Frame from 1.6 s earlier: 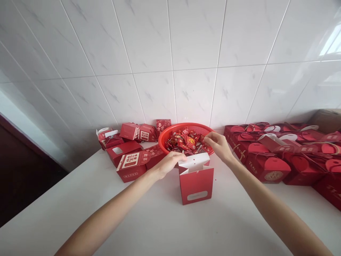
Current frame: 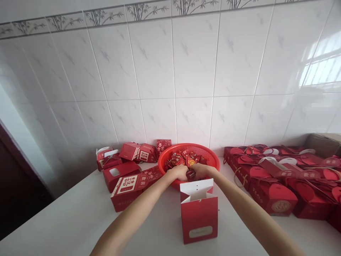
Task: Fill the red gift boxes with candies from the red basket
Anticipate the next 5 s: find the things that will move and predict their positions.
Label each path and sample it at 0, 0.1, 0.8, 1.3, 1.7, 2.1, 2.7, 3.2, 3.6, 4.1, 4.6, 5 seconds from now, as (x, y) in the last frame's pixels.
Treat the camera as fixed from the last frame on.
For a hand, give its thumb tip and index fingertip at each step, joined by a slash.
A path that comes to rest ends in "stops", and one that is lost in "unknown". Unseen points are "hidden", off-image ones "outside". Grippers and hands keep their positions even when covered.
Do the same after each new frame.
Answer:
handful of red wrapped candies: hidden hidden (202, 158) (200, 158) (201, 156) (206, 158) (207, 157) (203, 156) (208, 156) (208, 156) (209, 156) (206, 156)
left hand: (186, 183)/(187, 180) (186, 183)/(186, 179) (192, 158)/(190, 157) (196, 163)/(192, 158) (194, 156)/(192, 159) (191, 159)/(188, 164) (203, 166)/(202, 165) (199, 151)/(199, 154) (203, 169)/(204, 165) (197, 162)/(197, 163) (196, 151)/(192, 155) (196, 149)/(192, 155)
right hand: (197, 181)/(192, 178) (198, 180)/(194, 177) (198, 151)/(197, 155) (197, 153)/(196, 157) (198, 155)/(198, 156) (202, 151)/(205, 153) (206, 151)/(206, 152) (201, 151)/(203, 153) (207, 148)/(209, 151) (209, 148)/(210, 149) (208, 149)/(208, 149) (206, 149)/(207, 149)

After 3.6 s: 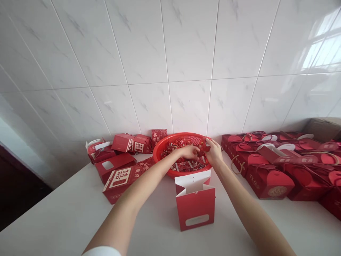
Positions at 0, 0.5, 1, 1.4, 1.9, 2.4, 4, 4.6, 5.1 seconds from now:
left hand: (200, 159)/(200, 155) (193, 152)/(193, 153) (192, 141)/(188, 145) (192, 139)/(188, 145) (190, 146)/(194, 146) (202, 150)/(202, 147) (204, 161)/(203, 158) (198, 145)/(193, 146) (189, 139)/(185, 143)
right hand: (204, 138)/(206, 140) (206, 138)/(207, 139) (204, 138)/(205, 139) (202, 139)/(203, 139) (210, 138)/(211, 139) (211, 138)/(212, 140) (211, 138)/(214, 142) (210, 138)/(213, 139) (206, 137)/(208, 138)

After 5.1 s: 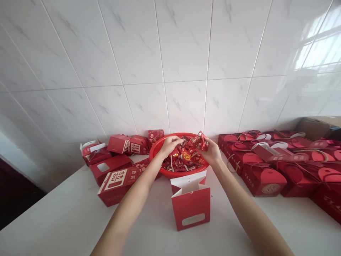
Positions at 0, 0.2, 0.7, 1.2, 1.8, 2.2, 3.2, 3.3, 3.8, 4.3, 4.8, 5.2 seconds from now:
red gift box with oval window: (191, 203) (191, 203) (191, 203) (191, 203) (191, 203) (192, 204) (189, 196) stops
handful of red wrapped candies: (201, 142) (199, 144) (187, 149) (186, 148) (185, 150) (201, 148) (190, 168) (189, 170) (194, 163) (192, 168) (190, 168) (185, 170)
left hand: (185, 139)/(181, 144) (182, 140)/(181, 137) (178, 149)/(184, 145) (178, 153)/(183, 143) (177, 146)/(175, 139) (186, 188)/(191, 192) (188, 187)/(181, 181) (188, 187)/(184, 177) (186, 186)/(183, 168) (186, 185)/(185, 165) (186, 184)/(186, 172) (186, 184)/(185, 170)
right hand: (202, 138)/(205, 138) (199, 137)/(202, 140) (191, 140)/(192, 143) (182, 151)/(189, 148) (183, 154)/(189, 149) (199, 151)/(205, 145) (186, 176)/(183, 171) (186, 174)/(183, 168) (188, 170)/(188, 166) (188, 176)/(187, 175) (179, 172)/(182, 174) (188, 170)/(180, 171)

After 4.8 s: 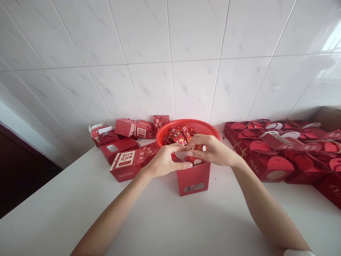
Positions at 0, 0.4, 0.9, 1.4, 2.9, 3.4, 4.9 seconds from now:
red gift box with oval window: (193, 176) (193, 175) (194, 173) (181, 168) (193, 167) (264, 170) hidden
left hand: (193, 165)/(193, 154) (193, 165)/(191, 152) (190, 168)/(194, 152) (177, 143)/(174, 127) (180, 149)/(183, 144) (180, 148)/(181, 145) (178, 148)/(180, 148)
right hand: (187, 153)/(190, 155) (197, 151)/(189, 152) (201, 142)/(197, 140) (195, 145)/(187, 130) (196, 143)/(191, 144) (297, 151)/(287, 150) unknown

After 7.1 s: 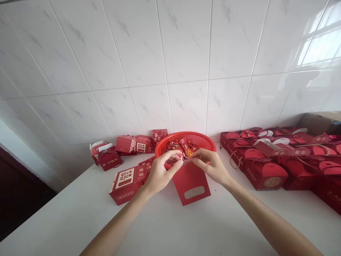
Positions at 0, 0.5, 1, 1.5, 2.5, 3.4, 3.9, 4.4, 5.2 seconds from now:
red gift box with oval window: (191, 181) (191, 195) stops
handful of red wrapped candies: hidden hidden hidden hidden (185, 148) (192, 146) (194, 146) (194, 142) (201, 141)
left hand: (181, 160)/(181, 153) (184, 169)/(190, 171) (180, 152)/(189, 155) unknown
right hand: (193, 159)/(192, 161) (191, 160)/(202, 170) (193, 148)/(195, 152) (191, 156)/(193, 157) (192, 145)/(193, 147) (194, 146)/(197, 142) (195, 144)/(198, 142) (195, 146)/(195, 137) (196, 138)/(197, 139)

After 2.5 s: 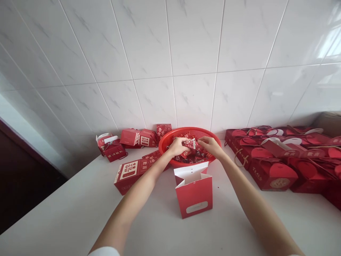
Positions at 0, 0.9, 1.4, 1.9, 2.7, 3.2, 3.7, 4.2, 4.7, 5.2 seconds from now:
handful of red wrapped candies: (189, 144) (196, 142) (198, 142) (199, 138) (205, 137) (201, 138) (201, 138) (206, 137) stops
left hand: (188, 150)/(193, 144) (196, 153)/(194, 139) (195, 153)/(194, 142) (191, 145)/(191, 139) (186, 137)/(187, 132) (193, 142)/(199, 138) (195, 141)/(195, 136) (193, 137)/(198, 131) (188, 151)/(190, 149) (180, 139)/(187, 135)
right hand: (196, 141)/(197, 143) (198, 142)/(201, 138) (199, 140)/(203, 138) (199, 142)/(200, 133) (201, 134)/(202, 135) (200, 134)/(200, 135) (198, 136)/(201, 135) (201, 133)/(203, 133) (204, 130)/(206, 131) (205, 130)/(205, 131)

